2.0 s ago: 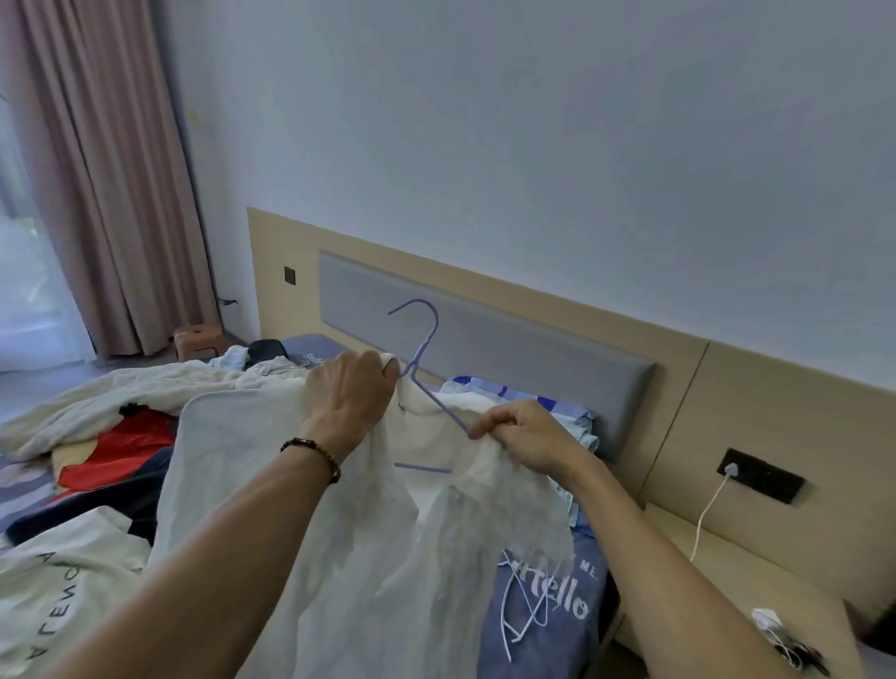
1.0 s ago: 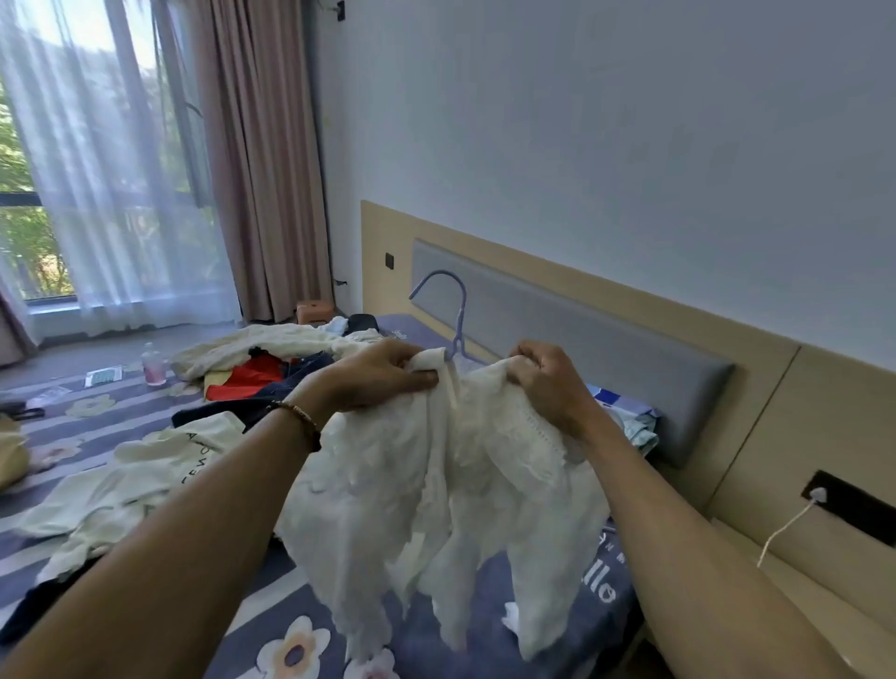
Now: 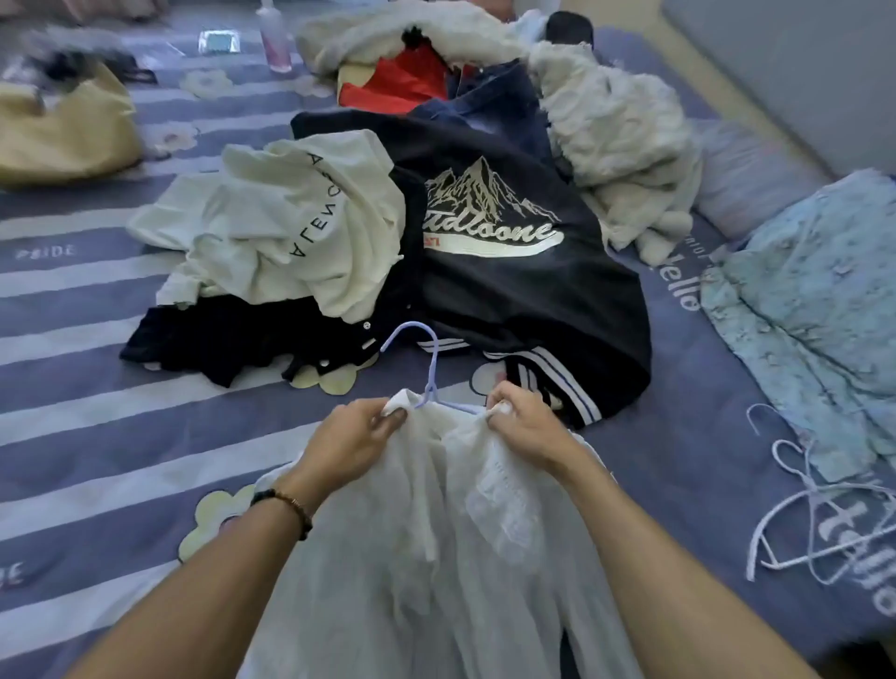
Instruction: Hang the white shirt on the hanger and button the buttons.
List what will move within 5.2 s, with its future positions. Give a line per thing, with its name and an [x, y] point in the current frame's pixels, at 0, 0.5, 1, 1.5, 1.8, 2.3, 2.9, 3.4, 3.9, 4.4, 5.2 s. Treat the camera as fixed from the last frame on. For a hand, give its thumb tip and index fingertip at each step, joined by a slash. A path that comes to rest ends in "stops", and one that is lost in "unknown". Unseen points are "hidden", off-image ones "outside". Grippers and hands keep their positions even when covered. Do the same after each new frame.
white ruffled shirt: [441, 588] [433, 558] [439, 572] [448, 568] [454, 567] [468, 550] [465, 550] [459, 543] [455, 539] stops
blue hanger: [431, 398] [407, 396] stops
left hand: [402, 407]/[398, 431] [382, 430]/[370, 408] [413, 484]/[409, 497] [409, 455]/[404, 455] [439, 487]/[439, 490] [436, 425]/[411, 401] [441, 446]/[442, 440] [431, 438]/[445, 438] [444, 441]/[442, 443] stops
right hand: [494, 416]/[491, 417] [461, 420]/[455, 406] [457, 433]/[456, 441] [456, 458]/[444, 439] [455, 444]/[457, 445] [459, 424]/[484, 436] [444, 431]/[462, 444] [442, 435]/[466, 448] [438, 435]/[451, 440] [452, 433]/[456, 439] [447, 441]/[443, 446]

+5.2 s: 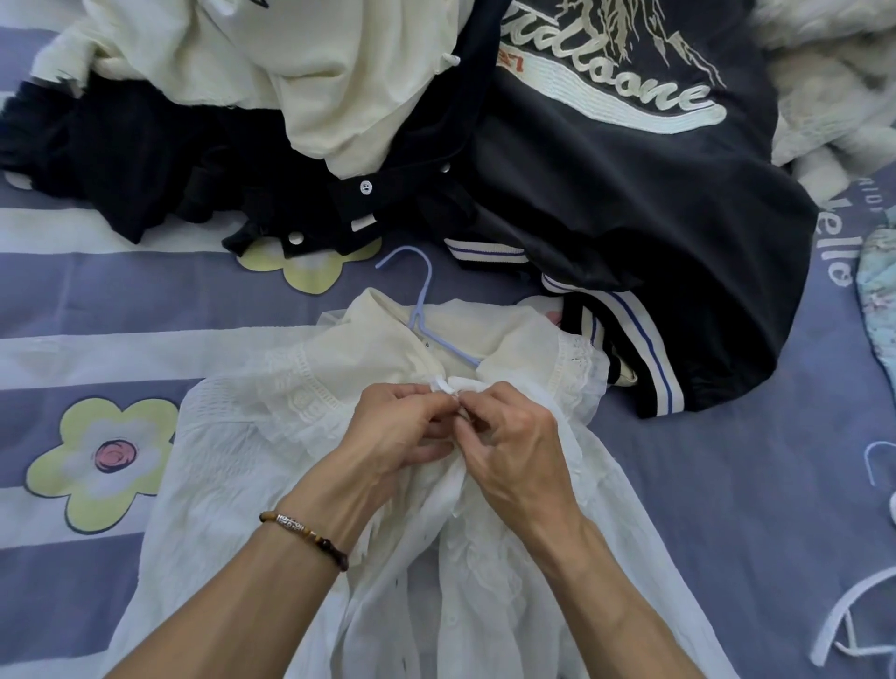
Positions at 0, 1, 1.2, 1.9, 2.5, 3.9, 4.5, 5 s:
white ruffled shirt: [437, 560] [440, 569] [440, 573] [452, 585] [454, 595] [439, 649] [434, 642] [435, 642]
left hand: [458, 404]/[460, 408] [431, 386]/[437, 392] [436, 390]/[441, 395] [446, 390]/[445, 394] [434, 453]/[440, 468] [465, 537]/[462, 542] [461, 534]/[462, 539] [453, 526]/[456, 533]
right hand: [462, 409]/[454, 414] [502, 416]/[506, 361] [564, 376]/[569, 338] [566, 418]/[546, 407] [529, 453]/[515, 438] [478, 528]/[474, 530] [463, 525]/[460, 525] [462, 522]/[456, 528]

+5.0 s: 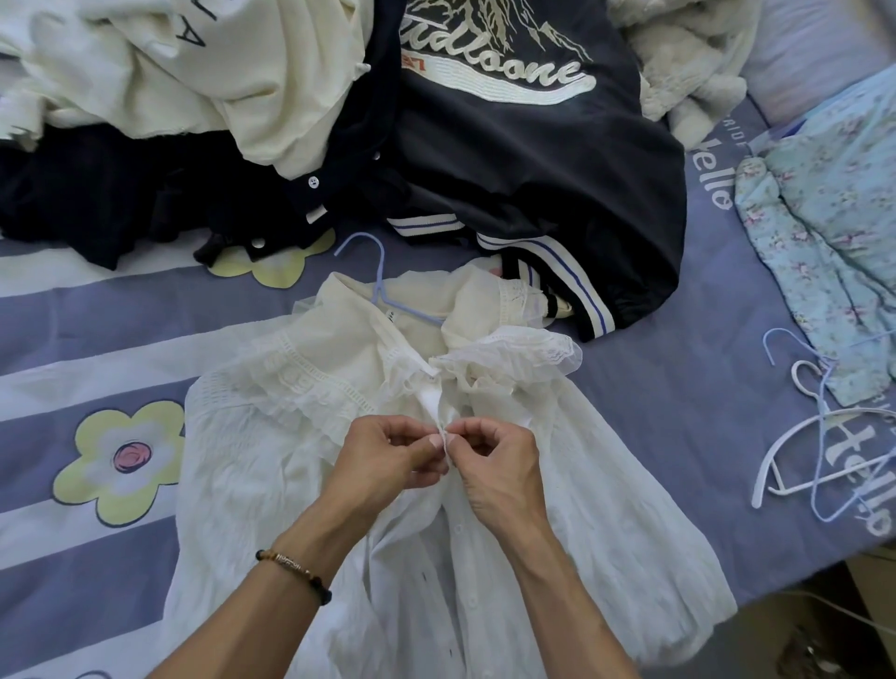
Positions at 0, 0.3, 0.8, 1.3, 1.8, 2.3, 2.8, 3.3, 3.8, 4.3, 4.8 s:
white ruffled shirt: [441, 525] [439, 528] [438, 523] [430, 531] [418, 536] [440, 543] [445, 585] [428, 590] [412, 561] [402, 560] [402, 557]
left hand: [439, 439]/[442, 445] [447, 430]/[447, 437] [437, 431]/[440, 437] [442, 455]/[420, 442] [389, 518]/[393, 531] [441, 549]/[449, 554] [443, 559]/[439, 574] [427, 560]/[442, 569] [437, 527]/[438, 537] [420, 530]/[417, 544] [379, 580]/[388, 572]
right hand: [445, 432]/[440, 433] [439, 432]/[441, 427] [445, 431]/[441, 430] [418, 506]/[400, 499] [433, 460]/[430, 472] [471, 524]/[471, 525] [487, 553]/[480, 558] [447, 550]/[443, 552] [441, 533]/[437, 519] [417, 552]/[418, 565] [453, 580]/[437, 576]

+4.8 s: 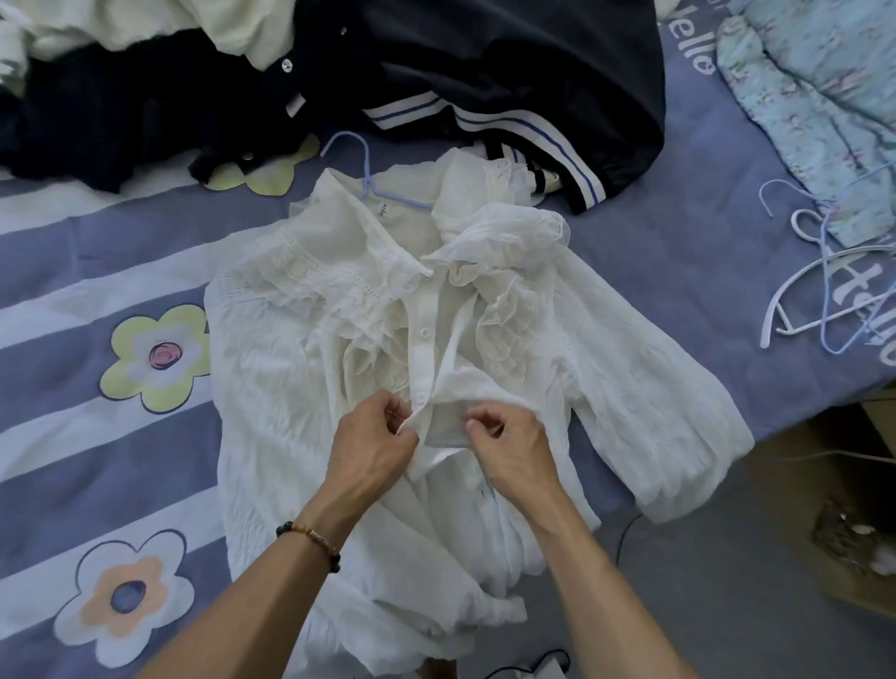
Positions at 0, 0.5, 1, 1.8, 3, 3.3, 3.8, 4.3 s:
white ruffled shirt: [424, 406] [429, 403] [447, 415] [453, 415] [445, 407] [447, 407] [442, 409] [439, 408]
left hand: [405, 427]/[413, 419] [426, 444]/[415, 454] [487, 451]/[491, 460] [481, 445]/[493, 447] [475, 420]/[473, 430] [474, 419]/[472, 430] [467, 468]/[438, 432] [453, 499]/[442, 522]
right hand: [474, 422]/[459, 420] [480, 396]/[475, 398] [509, 429]/[510, 430] [493, 432]/[496, 439] [481, 418]/[477, 424] [461, 429]/[478, 427] [471, 490]/[491, 523] [484, 454]/[479, 458]

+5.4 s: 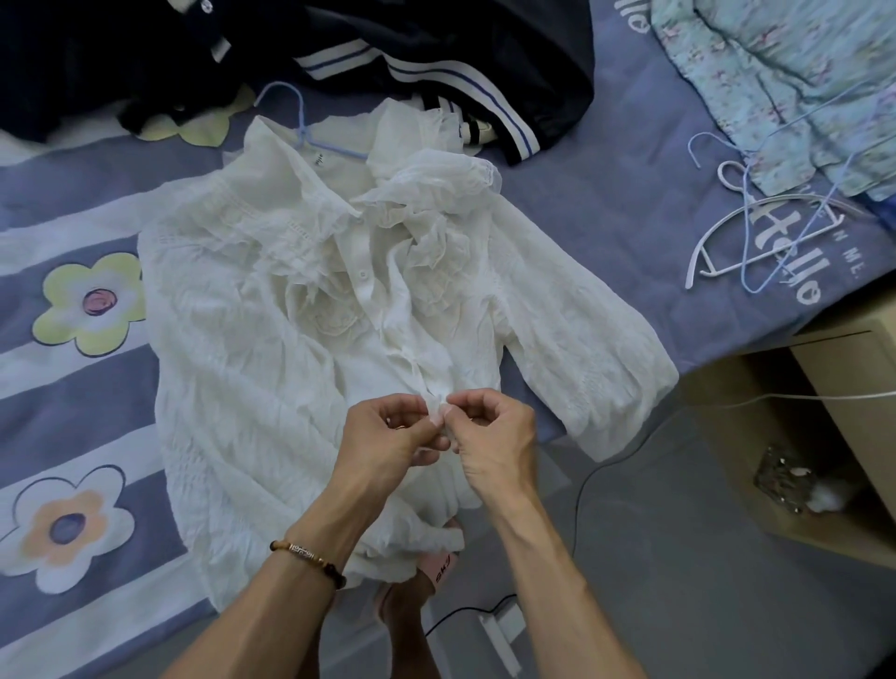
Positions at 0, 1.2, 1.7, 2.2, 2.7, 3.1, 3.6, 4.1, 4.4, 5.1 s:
white ruffled shirt: [427, 315] [360, 347] [372, 362] [378, 357] [379, 365] [381, 367] [382, 373] [384, 379] [384, 378] [376, 373]
left hand: [445, 415]/[436, 412] [402, 400]/[405, 410] [388, 494]/[392, 461] [409, 496]/[411, 507] [418, 500]/[420, 515] [439, 502]/[437, 514] [445, 513]/[444, 521] [445, 518]/[457, 522] [445, 499]/[446, 505] [431, 474]/[426, 485]
right hand: [443, 407]/[445, 402] [430, 418]/[433, 433] [449, 464]/[441, 423] [442, 419]/[440, 384] [455, 478]/[464, 475] [448, 503]/[447, 501] [493, 479]/[484, 476] [456, 500]/[454, 500] [451, 504]/[444, 494] [417, 488]/[436, 480]

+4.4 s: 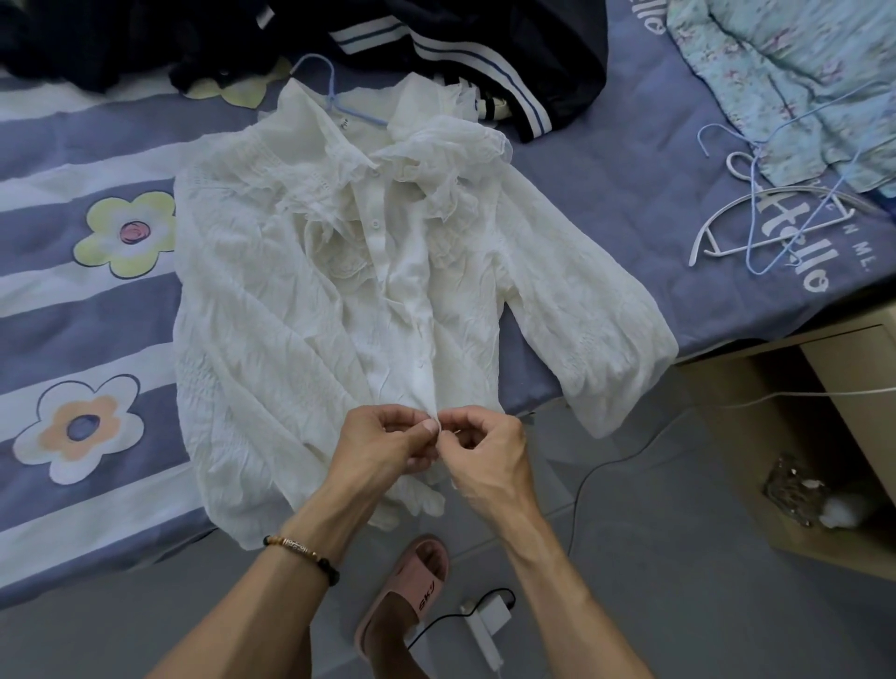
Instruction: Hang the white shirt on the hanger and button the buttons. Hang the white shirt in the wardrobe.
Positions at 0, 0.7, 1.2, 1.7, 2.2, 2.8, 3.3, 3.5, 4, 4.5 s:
white ruffled shirt: [385, 302] [377, 296] [377, 295] [376, 296] [378, 296] [375, 272] [369, 246] [360, 231] [416, 92] hidden
blue hanger: [333, 106] [333, 106] [333, 106] [333, 106] [333, 106] [333, 106] [332, 107] [332, 101] outside hidden
left hand: [434, 423]/[434, 429] [422, 395]/[417, 403] [390, 360]/[382, 369] [370, 413]/[369, 409] [438, 388]/[437, 416] [376, 234]/[379, 238] [310, 128]/[290, 104] [305, 126]/[292, 111] outside unknown
right hand: [439, 428]/[434, 418] [408, 411]/[427, 406] [414, 442]/[429, 474] [387, 420]/[424, 397] [519, 392]/[499, 424] [429, 223]/[427, 225] [351, 105]/[350, 105] [321, 91]/[322, 100] outside unknown

